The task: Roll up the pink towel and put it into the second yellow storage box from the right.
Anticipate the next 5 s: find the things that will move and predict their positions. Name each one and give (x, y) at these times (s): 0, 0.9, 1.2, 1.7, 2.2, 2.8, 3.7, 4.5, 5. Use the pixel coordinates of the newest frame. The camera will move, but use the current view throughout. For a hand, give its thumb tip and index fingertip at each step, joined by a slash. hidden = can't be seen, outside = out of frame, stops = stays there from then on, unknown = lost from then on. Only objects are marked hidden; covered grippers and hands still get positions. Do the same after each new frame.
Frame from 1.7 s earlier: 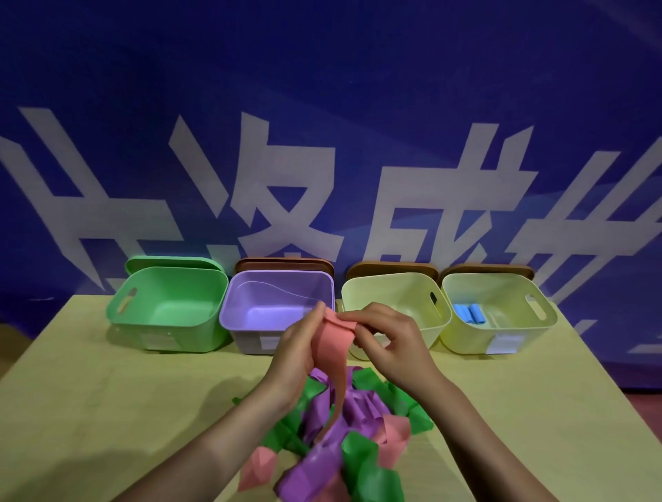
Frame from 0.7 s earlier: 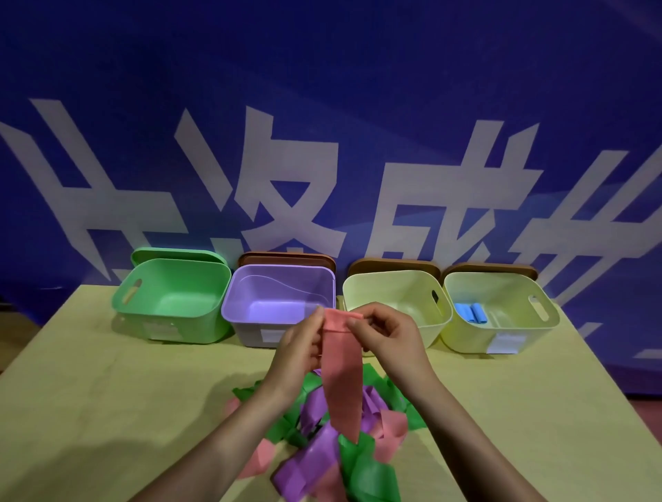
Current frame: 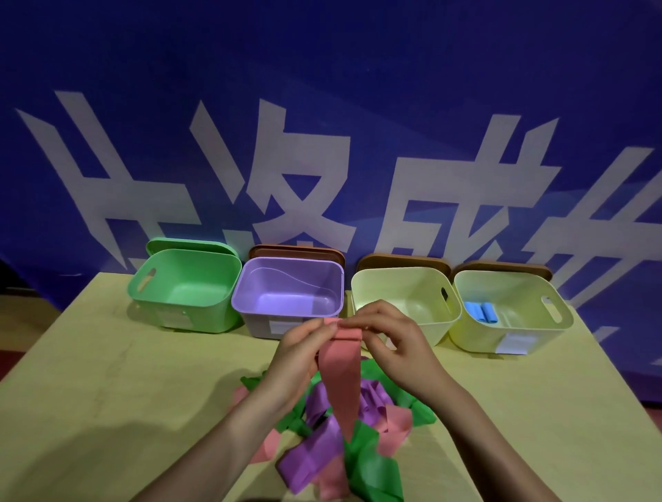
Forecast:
pink towel: (341, 370) (314, 344) (303, 340) (273, 334) (283, 335) (298, 342) (310, 347) (311, 327) (311, 327)
left hand: (334, 324)/(347, 320) (319, 301)/(326, 314) (314, 298)/(317, 319) (281, 288)/(295, 303) (284, 298)/(299, 305) (298, 304)/(323, 312) (314, 311)/(325, 319) (314, 284)/(331, 299) (313, 298)/(317, 295)
right hand: (363, 328)/(340, 317) (325, 317)/(326, 323) (320, 297)/(319, 302) (295, 303)/(288, 294) (290, 305)/(292, 312) (313, 305)/(305, 296) (320, 313)/(319, 323) (326, 305)/(318, 285) (330, 305)/(322, 291)

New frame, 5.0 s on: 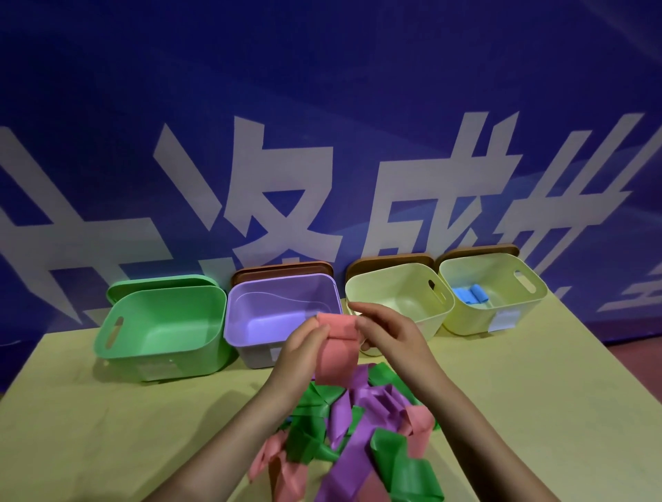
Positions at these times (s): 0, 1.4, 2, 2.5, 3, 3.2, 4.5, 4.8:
left hand: (332, 318)/(333, 313) (340, 328)/(350, 328) (332, 316)/(348, 329) (340, 324)/(337, 343) (329, 311)/(347, 328) (328, 316)/(351, 331) (332, 328)/(351, 339) (332, 326)/(356, 339)
right hand: (353, 322)/(345, 310) (364, 328)/(348, 308) (354, 326)/(350, 327) (351, 335)/(348, 332) (351, 333)/(339, 315) (363, 339)/(337, 320) (354, 338)/(339, 321) (356, 336)/(336, 322)

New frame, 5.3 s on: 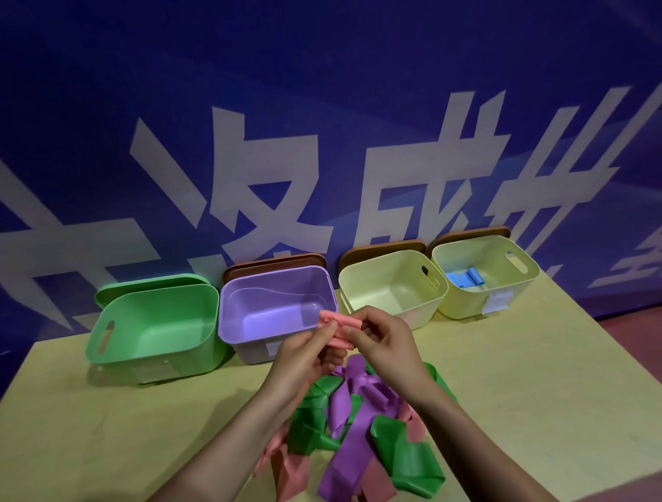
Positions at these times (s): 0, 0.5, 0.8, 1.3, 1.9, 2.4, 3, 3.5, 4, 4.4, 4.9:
pink towel: (340, 328) (333, 326) (352, 323) (376, 292) (363, 295) (346, 308) stops
left hand: (335, 324)/(346, 337) (326, 326)/(338, 328) (352, 323)/(356, 321) (373, 292)/(375, 285) (349, 279)/(339, 268) (337, 274)/(338, 271) (335, 275)/(336, 269) (338, 271)/(337, 262) (406, 262)/(412, 253) (463, 255)/(471, 257) (452, 278)/(438, 275)
right hand: (343, 329)/(344, 332) (352, 323)/(337, 314) (358, 325)/(354, 324) (379, 296)/(378, 293) (365, 300)/(369, 301) (343, 301)/(353, 313) (351, 311)/(359, 316) (367, 294)/(371, 304) (481, 256)/(473, 256) (482, 256)/(477, 260) (470, 272)/(474, 275)

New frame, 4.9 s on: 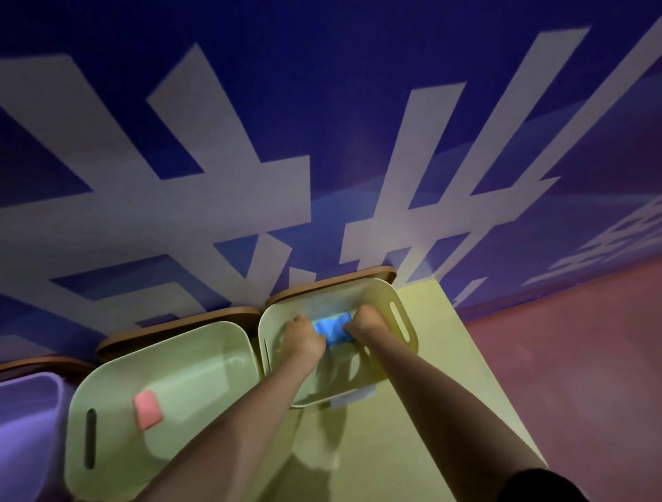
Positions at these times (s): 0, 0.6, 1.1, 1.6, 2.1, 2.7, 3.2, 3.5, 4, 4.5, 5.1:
rolled blue towel: (322, 330) (310, 333) (307, 341) (303, 350) (301, 341) (298, 344) (300, 349) (298, 347) (299, 345) (301, 342) hidden
rolled blue towel: (343, 327) (338, 336) (335, 336) (332, 341) (315, 341) (311, 343) (310, 347) (310, 344) (309, 342) (309, 340) (302, 341)
left hand: (319, 337)/(304, 327) (312, 344)/(310, 330) (299, 346)/(297, 321) (291, 338)/(296, 322) (293, 349)/(295, 353) (289, 353)/(286, 346) (288, 339)/(290, 339) (287, 339)/(289, 339) (287, 334)/(287, 336) (294, 335)/(289, 330) (294, 339)/(292, 331)
right hand: (348, 322)/(358, 321) (341, 324)/(351, 324) (336, 331)/(347, 334) (324, 336)/(342, 336) (308, 337)/(322, 342) (304, 343)/(309, 337) (308, 352)/(315, 352) (312, 347)/(313, 347) (312, 342)/(312, 347) (303, 343)/(314, 344) (311, 335)/(325, 343)

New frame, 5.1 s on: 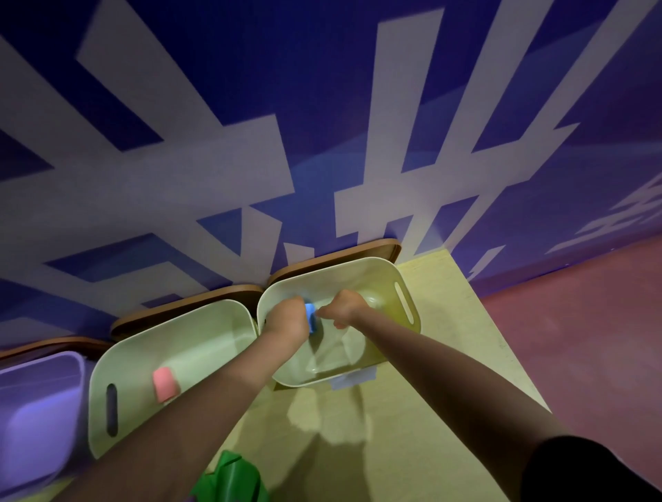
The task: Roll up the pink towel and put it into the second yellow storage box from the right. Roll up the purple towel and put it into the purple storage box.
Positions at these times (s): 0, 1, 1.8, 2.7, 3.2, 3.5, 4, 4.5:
left hand: (300, 315)/(298, 308) (215, 304)/(226, 301) outside outside outside outside outside outside
right hand: (317, 311)/(331, 318) (303, 297)/(303, 311) outside outside outside outside outside outside

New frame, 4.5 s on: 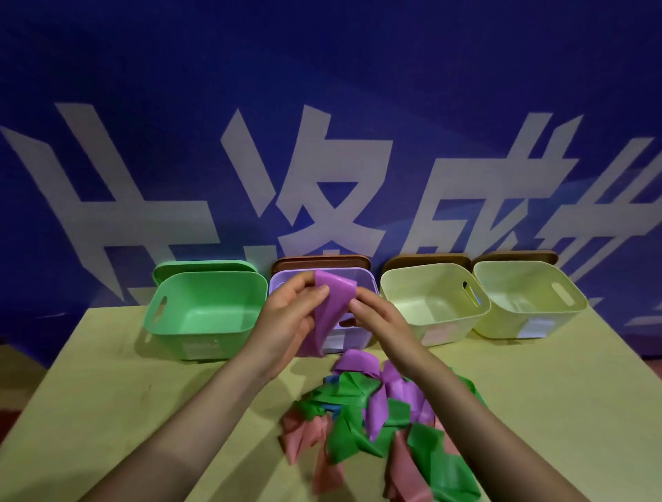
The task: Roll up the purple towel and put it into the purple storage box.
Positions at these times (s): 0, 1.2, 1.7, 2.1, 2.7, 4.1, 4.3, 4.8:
purple towel: (328, 308) (303, 301) (356, 356) (360, 339) (314, 306) (326, 297) (314, 292) (294, 309)
left hand: (327, 288)/(335, 277) (269, 268)/(268, 254) (313, 302)/(330, 308) (341, 289)/(345, 298) (250, 234)/(257, 239) (290, 237)/(295, 240) (263, 244)/(265, 244) (215, 241)/(221, 237)
right hand: (347, 302)/(334, 294) (336, 311)/(326, 330) (346, 310)/(335, 309) (350, 329)/(347, 324) (331, 374)/(336, 368) (325, 308)/(328, 321) (324, 309)/(335, 324) (339, 356)/(361, 366)

